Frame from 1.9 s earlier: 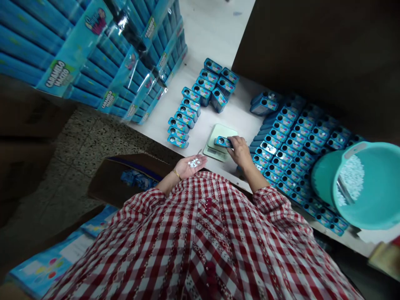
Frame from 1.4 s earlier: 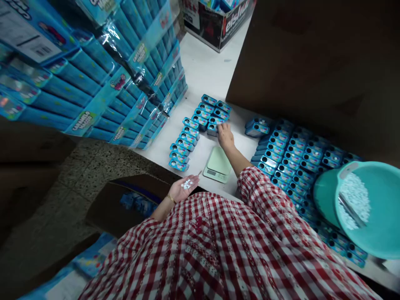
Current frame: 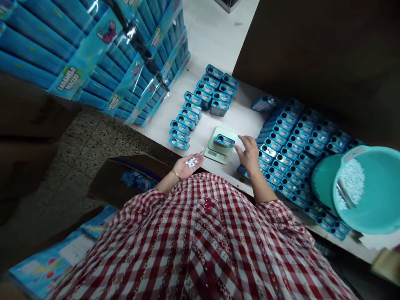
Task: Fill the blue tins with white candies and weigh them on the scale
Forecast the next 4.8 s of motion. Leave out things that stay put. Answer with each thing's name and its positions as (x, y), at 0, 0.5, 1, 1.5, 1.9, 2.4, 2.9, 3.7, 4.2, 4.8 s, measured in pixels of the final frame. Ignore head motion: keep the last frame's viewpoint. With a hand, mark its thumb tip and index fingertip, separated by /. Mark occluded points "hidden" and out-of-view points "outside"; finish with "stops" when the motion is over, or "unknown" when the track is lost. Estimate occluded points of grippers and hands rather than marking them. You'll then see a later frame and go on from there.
blue candy tin: (224, 141) (224, 141) (224, 141) (211, 145) (215, 145) (217, 147) (224, 144) (224, 143) (224, 143) (211, 149)
handful of white candies: (192, 163) (193, 167) (196, 167) (199, 151) (202, 147) (204, 146) (195, 155) (193, 170) (196, 162) (198, 152)
left hand: (193, 156)/(198, 154) (196, 159)/(204, 156) (198, 158)/(204, 157) (200, 142)/(205, 142) (204, 139)/(208, 138) (204, 139)/(207, 138) (195, 149)/(200, 147) (196, 162)/(204, 160) (197, 156)/(202, 155) (198, 145)/(202, 143)
right hand: (235, 145)/(236, 137) (198, 170)/(192, 165) (205, 166)/(201, 161) (216, 151)/(213, 140) (213, 154)/(204, 147) (222, 152)/(219, 141) (224, 152)/(228, 140) (198, 170)/(196, 169) (222, 157)/(222, 148) (217, 155)/(215, 143)

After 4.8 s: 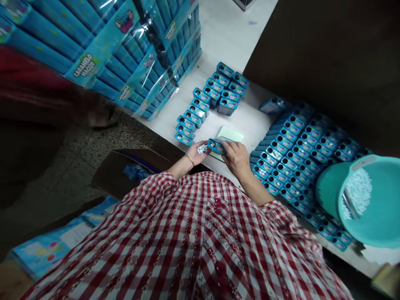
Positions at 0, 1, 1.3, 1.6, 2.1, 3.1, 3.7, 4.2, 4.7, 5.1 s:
blue candy tin: (216, 147) (229, 142) (229, 142) (228, 141) (227, 142) (222, 112) stops
blue candy tin: (273, 106) (273, 106) (273, 106) (273, 106) (273, 106) (271, 107) (241, 144) stops
handful of white candies: (202, 149) (193, 154) (191, 154) (190, 154) (190, 154) hidden (210, 148) (201, 164) (205, 167) (217, 157)
left hand: (204, 142)/(207, 140) (193, 148)/(197, 147) (192, 148)/(195, 147) (191, 148)/(194, 147) (191, 148)/(194, 147) (216, 140)/(215, 139) (216, 143)/(218, 143) (206, 158)/(212, 159) (212, 161)/(217, 161) (217, 152)/(221, 149)
right hand: (222, 153)/(221, 141) (252, 146)/(258, 137) (246, 146)/(248, 138) (229, 145)/(224, 140) (231, 148)/(230, 138) (276, 112)/(279, 103) (246, 150)/(249, 139) (203, 169)/(202, 161) (212, 170)/(210, 168) (245, 151)/(248, 140)

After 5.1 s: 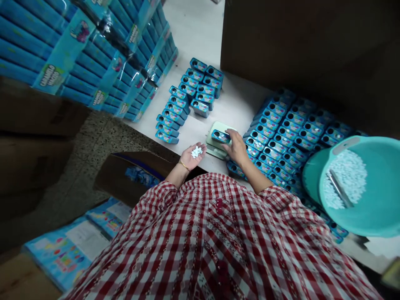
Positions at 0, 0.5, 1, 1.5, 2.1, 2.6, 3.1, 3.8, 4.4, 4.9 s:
blue candy tin: (221, 137) (218, 136) (217, 136) (221, 137) (193, 114) stops
blue candy tin: hidden hidden hidden hidden hidden (235, 168) (231, 168) (219, 141) (219, 141) (208, 136)
handful of white candies: (197, 152) (191, 149) (192, 148) (183, 153) (177, 152) (188, 150) (188, 153) (182, 152) (184, 151) hidden
left hand: (196, 147)/(200, 143) (193, 143)/(196, 142) (194, 142)/(196, 143) (184, 146)/(186, 146) (179, 145)/(181, 144) (189, 144)/(192, 143) (190, 147)/(192, 146) (183, 146)/(186, 145) (184, 144)/(187, 143) unknown
right hand: (222, 143)/(225, 132) (222, 138)/(219, 137) (222, 138)/(221, 132) (223, 144)/(228, 129) (197, 121)/(198, 116) (242, 166)/(242, 162) (233, 174)/(229, 172) (239, 141)/(240, 135) (222, 147)/(224, 139) (198, 146)/(195, 141)

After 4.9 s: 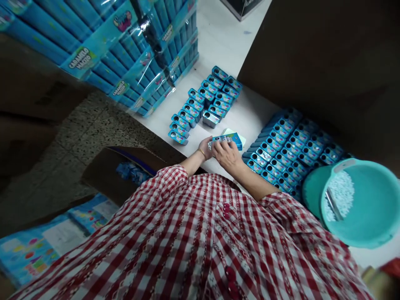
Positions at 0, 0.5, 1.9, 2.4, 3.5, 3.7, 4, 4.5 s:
blue candy tin: (227, 142) (230, 142) (236, 141) stops
handful of white candies: hidden hidden (211, 141) (196, 156) (208, 156) (215, 151) (213, 149) (195, 155)
right hand: (216, 150)/(211, 145) (216, 152)/(211, 150) (238, 145)/(239, 138) (246, 159)/(246, 150) (214, 158)/(211, 155) (225, 152)/(221, 150) (233, 144)/(230, 142) (254, 143)/(250, 141)

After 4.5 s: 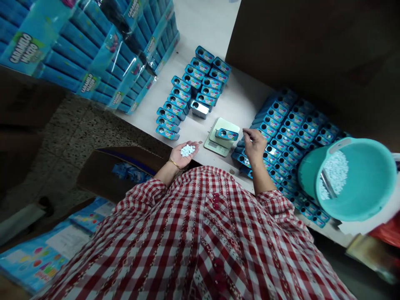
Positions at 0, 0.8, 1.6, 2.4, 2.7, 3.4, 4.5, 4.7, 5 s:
blue candy tin: (227, 134) (227, 134) (197, 116) stops
blue candy tin: hidden hidden hidden hidden hidden (241, 159) (232, 149) (223, 134) (226, 135)
handful of white candies: (188, 150) (195, 157) (180, 156) (180, 155) (184, 152) (202, 153) (192, 154) (190, 154) (185, 155)
left hand: (186, 144)/(189, 142) (196, 150)/(199, 149) (180, 151)/(182, 148) (179, 149)/(182, 147) (184, 146)/(188, 143) (203, 146)/(207, 146) (193, 147)/(197, 145) (191, 148)/(195, 146) (185, 148)/(189, 145)
right hand: (247, 132)/(242, 130) (213, 147)/(212, 140) (219, 126)/(218, 122) (199, 115)/(195, 114) (209, 138)/(207, 135) (241, 164)/(241, 159) (237, 155)/(233, 155) (224, 138)/(221, 140) (236, 138)/(235, 135)

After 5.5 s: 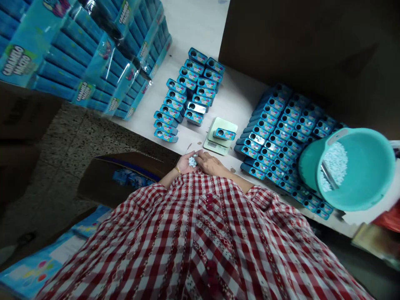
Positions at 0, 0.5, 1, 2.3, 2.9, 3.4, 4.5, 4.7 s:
blue candy tin: (224, 134) (224, 134) (218, 136) (213, 141) (190, 124) stops
blue candy tin: (245, 152) (245, 152) (245, 152) (245, 152) (245, 152) (236, 151) (223, 138) (224, 138)
handful of white candies: (193, 162) (196, 162) (189, 156) (195, 148) (177, 156) (188, 154) (182, 156) (183, 155)
left hand: (195, 152)/(203, 150) (200, 153)/(204, 152) (188, 149)/(192, 147) (194, 140)/(198, 138) (176, 149)/(178, 146) (187, 147)/(191, 144) (181, 149)/(184, 146) (182, 148)/(186, 145)
right hand: (199, 162)/(195, 159) (203, 163)/(198, 160) (222, 142)/(221, 132) (217, 148)/(217, 136) (214, 143)/(212, 135) (239, 155)/(235, 152) (232, 145)/(235, 135) (228, 143)/(231, 134)

